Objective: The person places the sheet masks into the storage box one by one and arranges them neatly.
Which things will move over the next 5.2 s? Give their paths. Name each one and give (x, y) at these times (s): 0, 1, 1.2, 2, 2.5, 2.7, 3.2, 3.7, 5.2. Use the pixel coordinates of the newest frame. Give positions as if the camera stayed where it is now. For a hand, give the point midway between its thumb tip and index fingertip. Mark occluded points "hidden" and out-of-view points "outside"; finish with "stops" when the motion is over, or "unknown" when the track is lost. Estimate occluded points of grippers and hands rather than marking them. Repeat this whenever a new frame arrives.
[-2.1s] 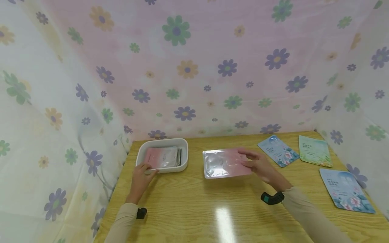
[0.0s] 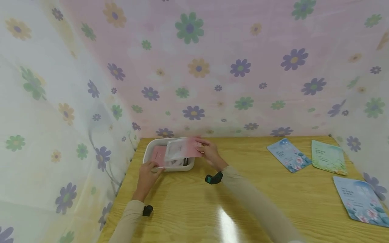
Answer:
pink and silver sheet mask packet: (184, 148) (169, 154) stops
right hand: (199, 143) (185, 153) (185, 153) (195, 151) (219, 148) (230, 147) (257, 148) (280, 149) (308, 165)

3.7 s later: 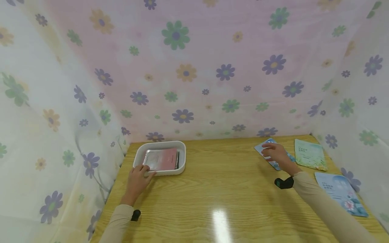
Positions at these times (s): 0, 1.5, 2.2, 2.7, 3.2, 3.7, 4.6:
right hand: (266, 148) (292, 162) (286, 164) (290, 168) (287, 159) (294, 159) (289, 158)

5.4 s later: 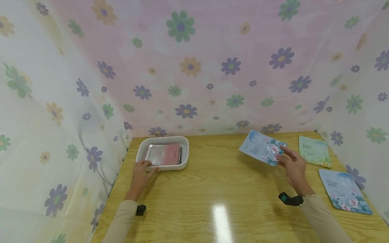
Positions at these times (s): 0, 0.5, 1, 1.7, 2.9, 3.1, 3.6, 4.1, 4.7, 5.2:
blue floral sheet mask packet: (263, 148) (252, 145) (243, 146) (222, 148) (187, 145) (183, 145) (172, 145) (165, 149) (162, 153) (163, 154)
right hand: (283, 150) (275, 146) (266, 145) (243, 145) (206, 141) (202, 141) (190, 143) (182, 146) (178, 149) (188, 148)

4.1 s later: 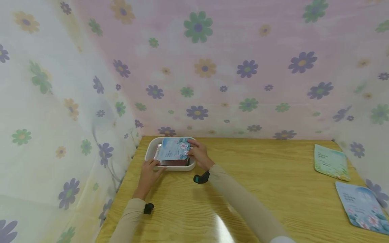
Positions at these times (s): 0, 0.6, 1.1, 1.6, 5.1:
right hand: (191, 147) (187, 150) (198, 150) (234, 150) unknown

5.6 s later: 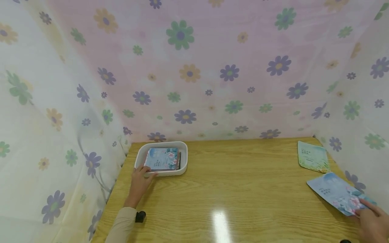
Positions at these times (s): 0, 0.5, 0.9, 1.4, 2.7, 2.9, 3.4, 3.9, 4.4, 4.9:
blue floral sheet mask packet: hidden hidden (282, 168) (258, 160) (224, 159) (218, 158) (201, 157) (189, 154) (173, 153) (163, 157)

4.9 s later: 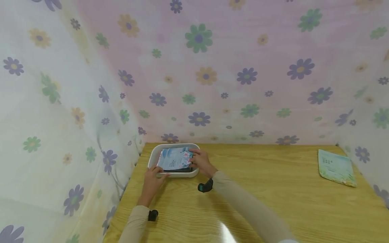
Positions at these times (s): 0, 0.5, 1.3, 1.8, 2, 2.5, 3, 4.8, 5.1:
right hand: (193, 155) (189, 158) (203, 155) (231, 153) (242, 155) (265, 157) (289, 160) unknown

